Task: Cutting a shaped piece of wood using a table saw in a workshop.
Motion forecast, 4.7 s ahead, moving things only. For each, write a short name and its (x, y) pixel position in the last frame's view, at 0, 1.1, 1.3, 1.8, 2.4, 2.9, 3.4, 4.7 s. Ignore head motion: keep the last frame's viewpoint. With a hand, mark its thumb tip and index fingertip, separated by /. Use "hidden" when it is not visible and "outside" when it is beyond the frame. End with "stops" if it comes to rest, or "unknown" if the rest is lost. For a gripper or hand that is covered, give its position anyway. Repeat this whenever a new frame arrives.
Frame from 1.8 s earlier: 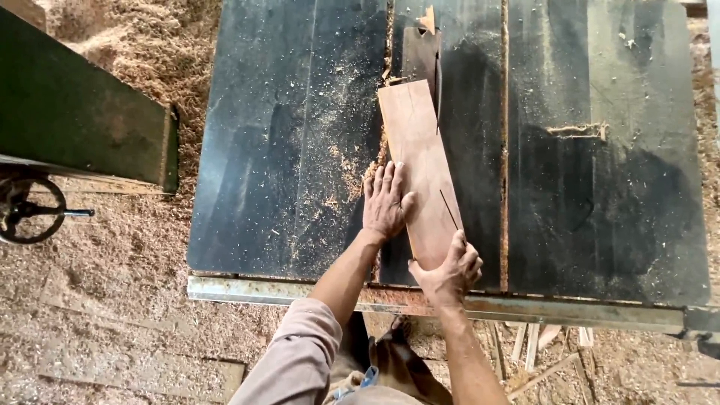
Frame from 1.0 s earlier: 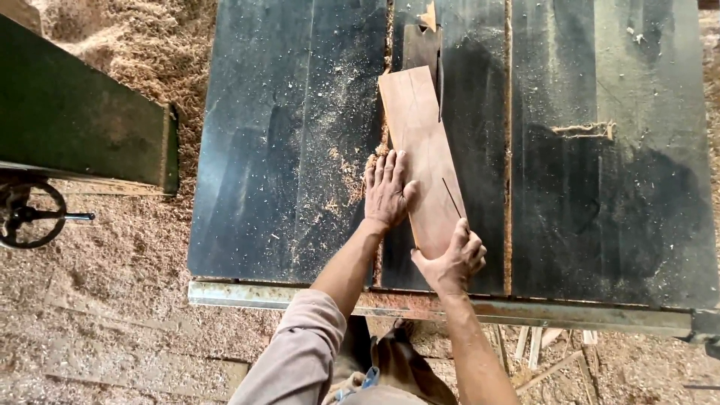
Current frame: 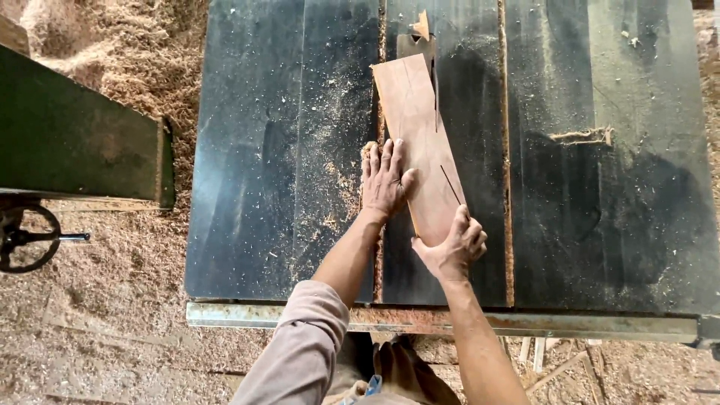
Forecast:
shaped wooden board: (420, 153) (420, 157) (419, 221) (411, 320) (408, 341) (393, 347) (405, 345) (460, 329)
long wedge-shaped wood offcut: hidden hidden hidden hidden (426, 351) (504, 401) hidden hidden
left hand: (415, 174)/(400, 142) (416, 174)/(402, 146) (416, 241)/(400, 210) (427, 381)/(410, 358) (423, 400)/(399, 392) (397, 391)/(395, 391) (406, 387)/(404, 386) (407, 343)/(390, 324)
right hand: (417, 241)/(464, 206) (416, 246)/(467, 212) (418, 310)/(471, 277) outside/(464, 375) (430, 380)/(449, 364) outside (479, 378)/(478, 375) (576, 386)/(565, 377)

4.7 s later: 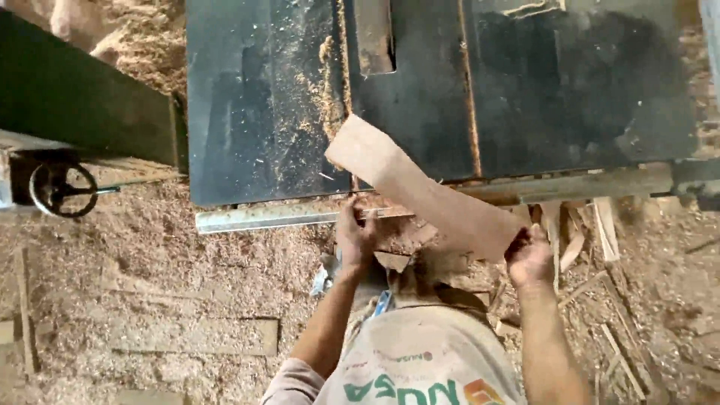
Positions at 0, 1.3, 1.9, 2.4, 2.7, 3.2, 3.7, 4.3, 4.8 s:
shaped wooden board: (425, 197) (391, 180) (367, 160) (362, 142) (361, 132) (361, 133) (362, 130) (361, 125) (363, 122)
left hand: (376, 213)/(360, 198) (402, 233)/(358, 204) (377, 222)/(340, 186) (363, 201)/(330, 161) (356, 194)/(332, 146) (364, 189)/(338, 142) (363, 188)/(338, 139) (359, 181)/(337, 135) (358, 176)/(338, 130)
right hand: (532, 225)/(523, 220) (395, 196)/(412, 188) (376, 175)/(393, 163) (370, 158)/(386, 149) (369, 153)/(387, 146) (364, 150)/(386, 142) (364, 147)/(386, 141) (363, 143)/(385, 137) (364, 141)/(386, 134)

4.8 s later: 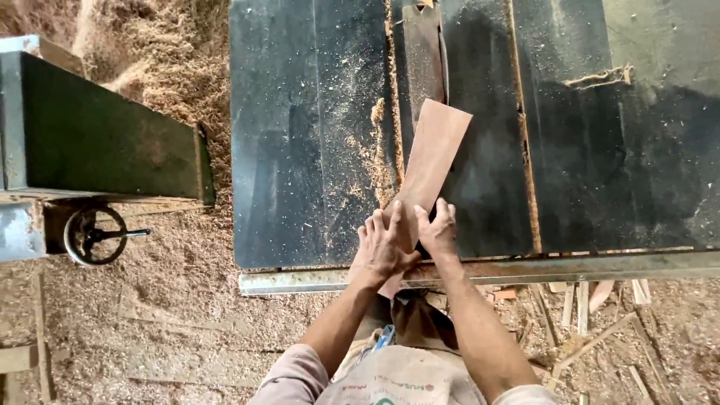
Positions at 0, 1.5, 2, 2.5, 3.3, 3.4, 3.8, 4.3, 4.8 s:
shaped wooden board: (419, 192) (421, 193) (421, 181) (419, 168) (417, 158) (418, 154) (417, 147) (415, 132) (410, 146)
left hand: (419, 255)/(396, 203) (424, 253)/(401, 202) (426, 240)/(401, 189) (428, 225)/(401, 175) (427, 212)/(399, 163) (426, 210)/(399, 161) (424, 200)/(396, 153) (423, 185)/(394, 137) (409, 201)/(389, 152)
right hand: (417, 207)/(437, 198) (420, 206)/(439, 196) (418, 202)/(439, 187) (417, 189)/(438, 174) (415, 178)/(438, 162) (415, 176)/(437, 161) (414, 168)/(436, 154) (414, 153)/(436, 141) (403, 170)/(425, 170)

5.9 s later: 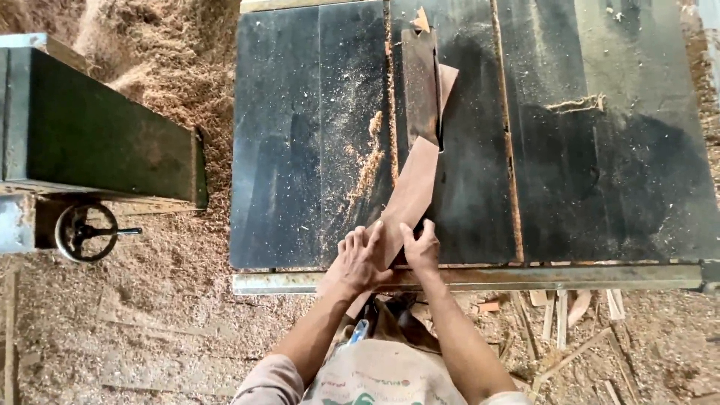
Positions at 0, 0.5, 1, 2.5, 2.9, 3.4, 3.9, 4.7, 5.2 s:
shaped wooden board: (397, 223) (397, 201) (399, 195) (400, 189) (400, 180) (399, 190) (400, 194) (402, 174) (400, 197)
left hand: (391, 275)/(378, 224) (391, 251)/(381, 201) (390, 242)/(382, 192) (390, 237)/(382, 187) (393, 229)/(383, 177) (392, 239)/(383, 189) (393, 243)/(383, 193) (395, 222)/(385, 171) (394, 244)/(384, 195)
right hand: (403, 224)/(423, 221) (406, 203)/(425, 202) (406, 196)/(424, 195) (406, 192)/(423, 192) (406, 182)/(423, 182) (407, 194)/(425, 193) (407, 197)/(425, 196) (409, 175)/(427, 174) (408, 198)/(427, 197)

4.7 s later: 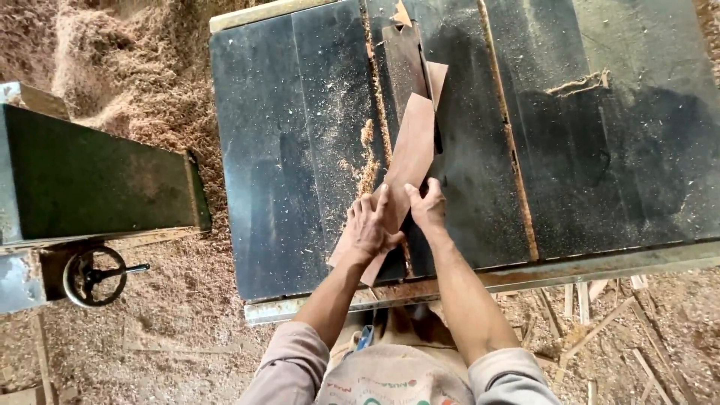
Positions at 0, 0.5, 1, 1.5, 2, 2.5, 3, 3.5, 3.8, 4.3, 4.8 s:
shaped wooden board: (403, 183) (403, 208) (403, 208) (404, 202) (404, 195) (404, 188) (405, 184) (406, 186) (407, 182) (405, 205) (501, 214)
left hand: (402, 236)/(384, 185) (403, 259)/(387, 210) (402, 261)/(387, 210) (404, 254)/(387, 204) (406, 247)/(387, 199) (406, 242)/(387, 192) (407, 237)/(387, 188) (408, 240)/(389, 190) (411, 234)/(390, 185) (418, 255)/(389, 206) (461, 298)/(450, 256)
right hand: (409, 183)/(429, 178) (412, 208)/(431, 202) (411, 209)/(432, 203) (413, 201)/(432, 196) (414, 195)/(432, 189) (414, 189)/(430, 184) (414, 185)/(430, 179) (416, 187)/(432, 182) (417, 182)/(432, 178) (407, 220)/(423, 213) (517, 215)/(525, 203)

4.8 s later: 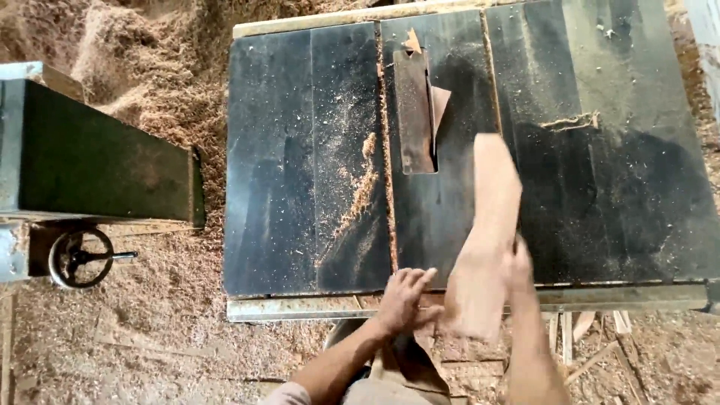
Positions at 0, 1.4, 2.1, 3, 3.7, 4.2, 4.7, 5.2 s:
shaped wooden board: (488, 239) (534, 236) (544, 256) (462, 286) (406, 244) (406, 225) (407, 206) (409, 196)
triangular wood offcut: (440, 102) (446, 201) hidden hidden hidden hidden hidden hidden
left hand: (442, 314)/(435, 272) (446, 230)/(440, 208) (486, 366)/(498, 344) (476, 342)/(451, 282) (424, 301)/(392, 252) (413, 290)/(386, 239) (413, 269)/(387, 218) (419, 255)/(390, 207)
right hand: (503, 240)/(512, 231) (529, 254)/(550, 257) (554, 379)/(549, 380) (410, 382)/(440, 339) (426, 270)/(436, 261) (409, 247)/(423, 236) (409, 227)/(424, 219) (411, 217)/(426, 211)

